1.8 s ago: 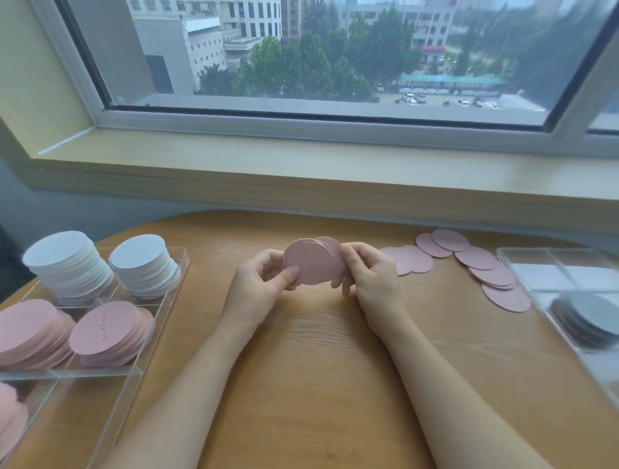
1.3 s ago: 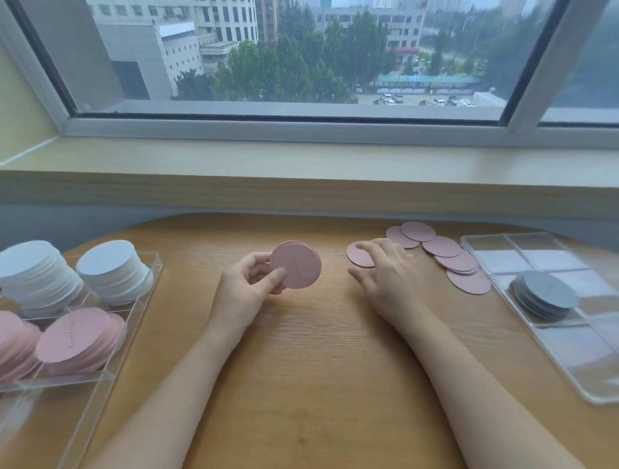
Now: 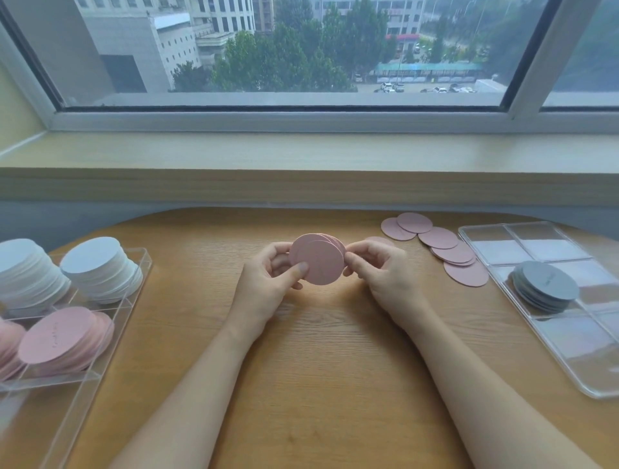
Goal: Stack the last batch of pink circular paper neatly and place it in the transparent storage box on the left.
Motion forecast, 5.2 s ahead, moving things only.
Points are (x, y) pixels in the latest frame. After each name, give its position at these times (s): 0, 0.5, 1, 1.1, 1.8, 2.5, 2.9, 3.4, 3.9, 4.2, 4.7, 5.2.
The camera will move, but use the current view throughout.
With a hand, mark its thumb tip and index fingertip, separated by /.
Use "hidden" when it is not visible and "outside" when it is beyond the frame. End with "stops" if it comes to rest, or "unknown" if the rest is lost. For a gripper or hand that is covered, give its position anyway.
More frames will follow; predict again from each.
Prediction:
stack of pink paper circles: (317, 259) (315, 255) (316, 256) (315, 256) (313, 263) (304, 266) (258, 309) (142, 359) (22, 352) (33, 334) (46, 329) (26, 340)
pink paper circle: (379, 243) (369, 254) (349, 253) (341, 254) hidden hidden hidden hidden hidden hidden hidden hidden
left hand: (305, 265)/(300, 250) (304, 263)/(298, 247) (306, 265)/(300, 249) (305, 265)/(299, 250) (305, 269)/(305, 242) (284, 272)/(288, 247) (240, 313)/(241, 280) (121, 361)/(132, 318) (33, 371)/(24, 316) (33, 353)/(29, 307) (47, 344)/(47, 301) (33, 316)/(38, 285)
right hand: (347, 255)/(342, 257) (364, 260)/(370, 247) (369, 242)/(357, 243) (358, 245)/(347, 245) (333, 272)/(322, 248) (311, 293)/(320, 237) (258, 344)/(274, 280) (157, 388)/(167, 315) (24, 389)/(55, 329) (36, 370)/(68, 306) (36, 368)/(75, 315) (85, 354)/(110, 289)

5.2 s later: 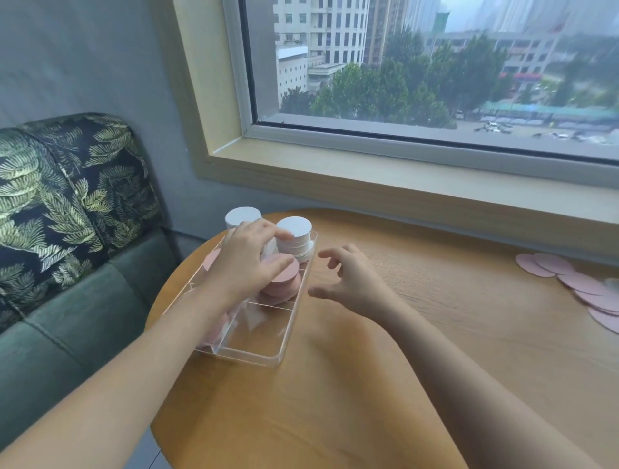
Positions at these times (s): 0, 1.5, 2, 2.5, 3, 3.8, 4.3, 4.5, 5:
stack of pink paper circles: hidden (586, 292) (540, 285) (542, 287) (543, 286) (537, 280) (544, 284) (548, 285) (519, 263)
pink paper circle: (583, 283) (583, 283) (583, 283) (583, 283) (583, 283) (567, 289) (582, 295) (574, 289) hidden
pink paper circle: hidden hidden (608, 302) (586, 315) (586, 304) hidden hidden hidden hidden
left hand: (295, 254)/(292, 236) (550, 297)/(557, 288) (543, 286)/(543, 287) (546, 288)/(546, 288) (547, 289)/(547, 287) (542, 282)/(534, 276) (549, 289)/(541, 281) (552, 291)/(542, 278) (525, 268)/(512, 259)
right hand: (306, 289)/(317, 252) (596, 298)/(593, 302) (606, 309)/(611, 306) (603, 322)/(601, 320) (602, 308)/(598, 316) (556, 302)/(565, 285) (607, 285)/(605, 273) (593, 277)/(596, 266) (525, 287)/(531, 267)

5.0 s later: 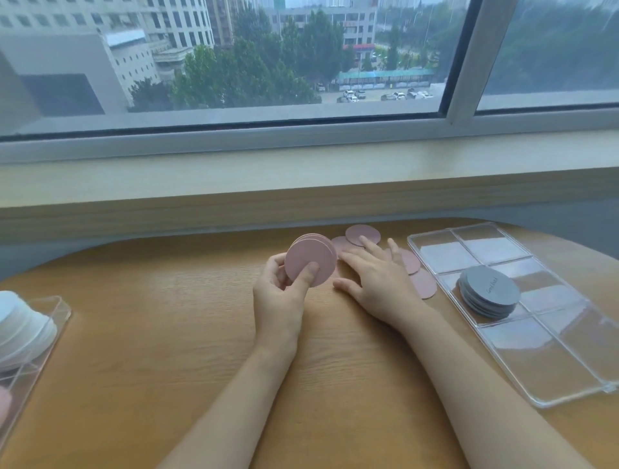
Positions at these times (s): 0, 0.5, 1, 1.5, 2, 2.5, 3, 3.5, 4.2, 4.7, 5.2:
stack of pink paper circles: (310, 260) (317, 265) (323, 267) (316, 263) (322, 267) (335, 278) (336, 278) (354, 292) (338, 287) (328, 345) (177, 455)
pink paper circle: (344, 248) (351, 267) (337, 256) hidden hidden hidden hidden hidden hidden hidden hidden
pink paper circle: (363, 235) (363, 235) (363, 235) (354, 243) (356, 259) hidden hidden hidden hidden hidden hidden
pink paper circle: (408, 261) (408, 261) (408, 261) (408, 261) (408, 261) (408, 261) (390, 271) (376, 279) hidden hidden hidden
pink paper circle: (423, 283) (423, 283) (423, 283) (423, 283) hidden hidden hidden hidden (411, 283) (366, 308) hidden
left hand: (315, 265)/(302, 257) (320, 271)/(309, 261) (329, 271)/(311, 256) (322, 268)/(304, 254) (329, 275)/(318, 269) (337, 285)/(323, 267) (338, 285)/(324, 270) (352, 301)/(337, 283) (338, 289)/(328, 275) (331, 342)/(323, 318) (222, 410)/(207, 380)
right hand: (334, 276)/(339, 250) (349, 271)/(351, 275) (347, 249)/(336, 251) (347, 249)/(359, 238) (377, 249)/(368, 250) (383, 278)/(379, 271) (385, 275)/(389, 271) (388, 265)/(380, 265) (408, 302)/(416, 289) (391, 291)/(382, 298) (232, 416)/(216, 386)

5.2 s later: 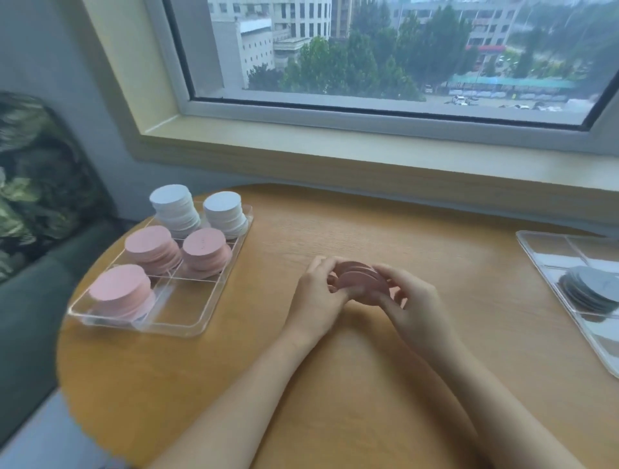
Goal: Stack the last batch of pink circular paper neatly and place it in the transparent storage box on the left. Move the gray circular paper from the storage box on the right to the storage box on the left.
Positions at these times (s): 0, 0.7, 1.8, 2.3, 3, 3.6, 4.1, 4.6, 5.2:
stack of pink paper circles: (361, 283) (284, 286) (128, 270) (125, 273) stops
left hand: (363, 289)/(357, 269) (261, 293)/(269, 267) (104, 297)/(93, 262) (100, 282)/(93, 258) (443, 286)/(440, 269) (579, 296)/(577, 256) (575, 297)/(580, 256) (579, 296)/(584, 257) (580, 294)/(581, 261)
right hand: (370, 294)/(366, 271) (298, 293)/(287, 258) (131, 269)/(139, 259) (130, 265)/(144, 258) (457, 279)/(452, 270) outside (591, 309)/(595, 260) (578, 302)/(582, 254) (577, 300)/(588, 258)

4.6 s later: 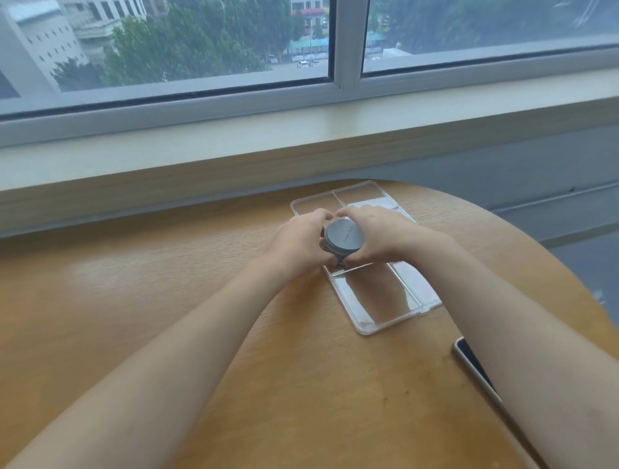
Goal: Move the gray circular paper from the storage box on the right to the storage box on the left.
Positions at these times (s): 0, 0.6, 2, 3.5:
stack of gray paper circles: (342, 239) (346, 239) (270, 229) outside
left hand: (335, 257)/(334, 215) (337, 255)/(334, 220) (256, 242)/(252, 211) outside
right hand: (337, 263)/(336, 210) (336, 262)/(341, 213) (265, 259)/(266, 209) outside

